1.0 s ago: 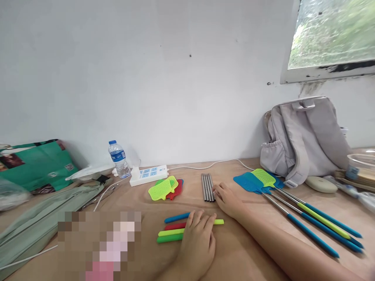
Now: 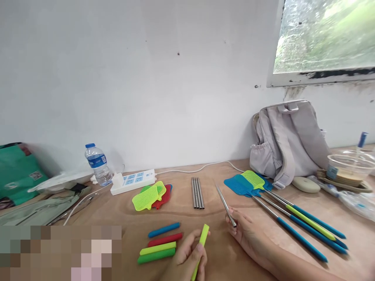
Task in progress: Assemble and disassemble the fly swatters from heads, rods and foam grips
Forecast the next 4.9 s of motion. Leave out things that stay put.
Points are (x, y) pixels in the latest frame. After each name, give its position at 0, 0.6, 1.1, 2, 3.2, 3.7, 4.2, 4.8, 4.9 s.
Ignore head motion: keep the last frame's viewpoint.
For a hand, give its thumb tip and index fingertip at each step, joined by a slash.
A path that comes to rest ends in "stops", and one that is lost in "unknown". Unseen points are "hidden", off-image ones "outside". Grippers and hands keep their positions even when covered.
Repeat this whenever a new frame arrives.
yellow foam grip: (201, 245) (209, 249) (204, 242) (202, 250) hidden hidden (222, 253) (244, 250) (246, 250)
metal rod: (226, 205) (242, 213) (242, 219) (242, 228) (238, 231) (234, 237) (241, 216) (236, 209) (233, 209)
yellow swatter head: (146, 198) (146, 198) (146, 198) (146, 198) (146, 198) (146, 198) (146, 198) (150, 192) (153, 192)
left hand: (201, 242)/(208, 233) (211, 252)/(219, 247) (207, 244)/(208, 240) (205, 265)/(202, 247) unknown
right hand: (229, 211)/(229, 213) (232, 226)/(234, 225) (235, 210)/(223, 224) (227, 222)/(236, 256) (228, 221)/(238, 240) (230, 224)/(240, 237) (226, 218)/(230, 233) (226, 213)/(232, 223) (226, 213)/(231, 222)

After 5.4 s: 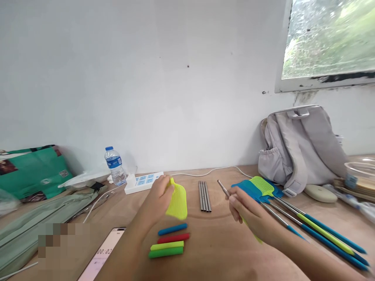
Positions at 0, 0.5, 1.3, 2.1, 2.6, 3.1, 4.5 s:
yellow foam grip: (250, 228) (291, 205) (284, 213) (308, 216) (322, 217) stops
metal rod: (226, 192) (221, 210) (219, 222) (262, 206) (285, 198) stops
yellow swatter head: (176, 201) (185, 223) (167, 216) (231, 190) (255, 180) stops
green foam grip: (166, 252) (166, 252) (166, 252) (166, 252) (166, 252) (177, 257) (195, 220)
metal rod: (208, 196) (208, 196) (208, 196) (208, 196) (208, 196) (211, 195) (232, 206)
left hand: (171, 184)/(174, 189) (198, 230)/(199, 224) (201, 238)/(205, 230) (174, 198)/(180, 187) (163, 260)/(171, 252) (169, 265)/(176, 263) (202, 224)/(211, 215)
right hand: (231, 197)/(230, 205) (238, 213)/(229, 211) (227, 222)/(226, 222) unknown

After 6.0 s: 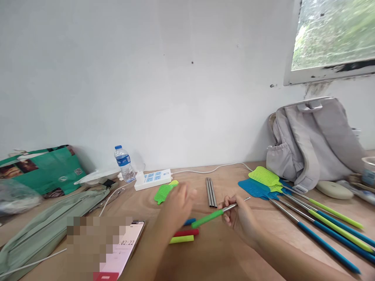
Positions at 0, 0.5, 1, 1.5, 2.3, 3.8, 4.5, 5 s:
green foam grip: (207, 219) (233, 229) (258, 245) (265, 237) (283, 219) hidden (333, 216) (333, 216)
metal rod: (236, 204) (234, 199) (229, 205) (214, 198) (216, 196) hidden (290, 198) (290, 198)
green swatter head: (163, 193) (168, 193) (167, 183) (190, 180) (184, 181) hidden (256, 185) (256, 185)
yellow foam grip: (180, 239) (180, 239) (180, 239) (180, 239) (180, 239) (180, 239) (184, 245) (192, 243)
metal rod: (213, 192) (213, 192) (213, 192) (213, 192) (213, 192) (213, 192) (213, 189) (228, 195)
left hand: (193, 191)/(192, 184) (166, 205)/(170, 200) (162, 191)/(165, 181) (195, 189)/(194, 186) (197, 189)/(195, 188) (168, 207)/(175, 204) (177, 254)/(182, 252) (192, 245)/(194, 242)
right hand: (228, 200)/(229, 205) (225, 198)/(230, 204) (225, 198)/(228, 209) (218, 207)/(216, 207) (221, 202)/(217, 201) unknown

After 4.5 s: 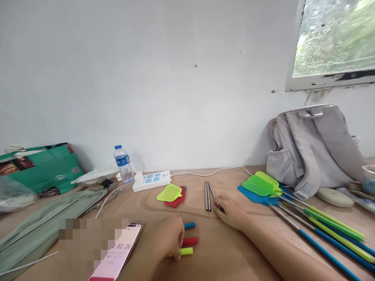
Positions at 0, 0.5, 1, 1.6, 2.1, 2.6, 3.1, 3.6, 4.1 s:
yellow foam grip: (184, 251) (192, 248) (215, 219) (214, 227) (226, 236) (237, 233) (245, 240) hidden hidden
metal rod: (213, 193) (229, 199) (248, 203) (248, 209) (253, 221) (249, 198) (229, 202) (216, 197) (217, 208)
yellow swatter head: (169, 193) (169, 193) (169, 193) (169, 193) (169, 193) (174, 192) (172, 198) (186, 213) (182, 230)
left hand: (175, 260)/(180, 258) (190, 251)/(193, 247) (213, 219)/(215, 225) (219, 228)/(222, 224) (228, 235)/(233, 238) (175, 196)/(178, 187) (168, 209)/(179, 195) (183, 189)/(187, 189) (203, 212)/(193, 222)
right hand: (217, 207)/(216, 210) (229, 199)/(233, 200) (239, 195)/(239, 207) (234, 204)/(226, 215) (230, 219)/(217, 224) (231, 207)/(232, 211) (226, 200)/(226, 206) (228, 204)/(222, 204) (233, 211)/(225, 207)

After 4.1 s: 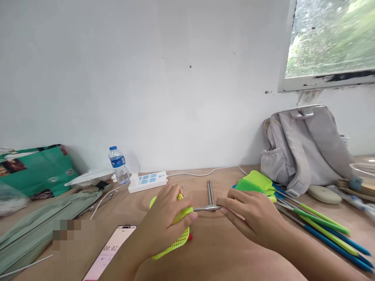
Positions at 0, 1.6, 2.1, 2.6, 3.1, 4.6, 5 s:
yellow foam grip: hidden (312, 234) (328, 234) stops
metal rod: (207, 208) (279, 203) (285, 206) stops
yellow swatter head: (174, 230) (258, 184) (251, 192) stops
red foam grip: (190, 237) (190, 237) (190, 237) (189, 245) (213, 243) (211, 253) (210, 246)
metal rod: (212, 193) (212, 193) (212, 193) (212, 193) (212, 198) (250, 241) (247, 239)
left hand: (195, 212)/(185, 222) (178, 214)/(181, 189) (172, 228)/(176, 229) (187, 248)/(188, 249) (211, 247)/(216, 245) (214, 261)/(222, 261) (212, 252)/(216, 251)
right hand: (224, 210)/(218, 207) (285, 203)/(284, 205) (227, 210)/(223, 208) (218, 207)/(216, 208) (219, 212)/(212, 212) (228, 271)/(217, 256) (226, 260)/(215, 247)

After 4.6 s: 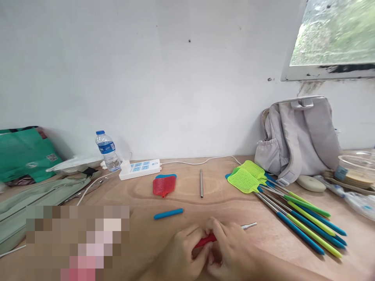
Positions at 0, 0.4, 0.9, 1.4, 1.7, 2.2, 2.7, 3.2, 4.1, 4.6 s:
red foam grip: (205, 240) (203, 233) (205, 238) (192, 235) (200, 251) (237, 256) (248, 234) (258, 213) (254, 206) (253, 207)
metal rod: (244, 227) (240, 224) (219, 234) (214, 226) (215, 220) (215, 216) (213, 212) (215, 209) (214, 219) (215, 236)
red swatter head: (163, 186) (163, 186) (163, 186) (163, 186) (164, 186) (159, 189) (154, 184) (202, 251) (202, 259) (202, 266)
left hand: (206, 245)/(213, 245) (204, 237)/(208, 236) (206, 240)/(208, 244) (168, 195)/(175, 194) (157, 198)/(169, 190) (166, 198)/(171, 197) (146, 180)/(147, 173) (198, 218)/(204, 225) (204, 232)/(201, 237) (205, 246)/(200, 254)
right hand: (219, 253)/(208, 240) (217, 244)/(207, 231) (219, 236)/(222, 242) (217, 230)/(214, 231) (220, 227)/(210, 227) (217, 229)/(216, 227) (231, 222)/(220, 220) (220, 213)/(218, 215) (221, 221)/(220, 221) (221, 238)/(223, 238)

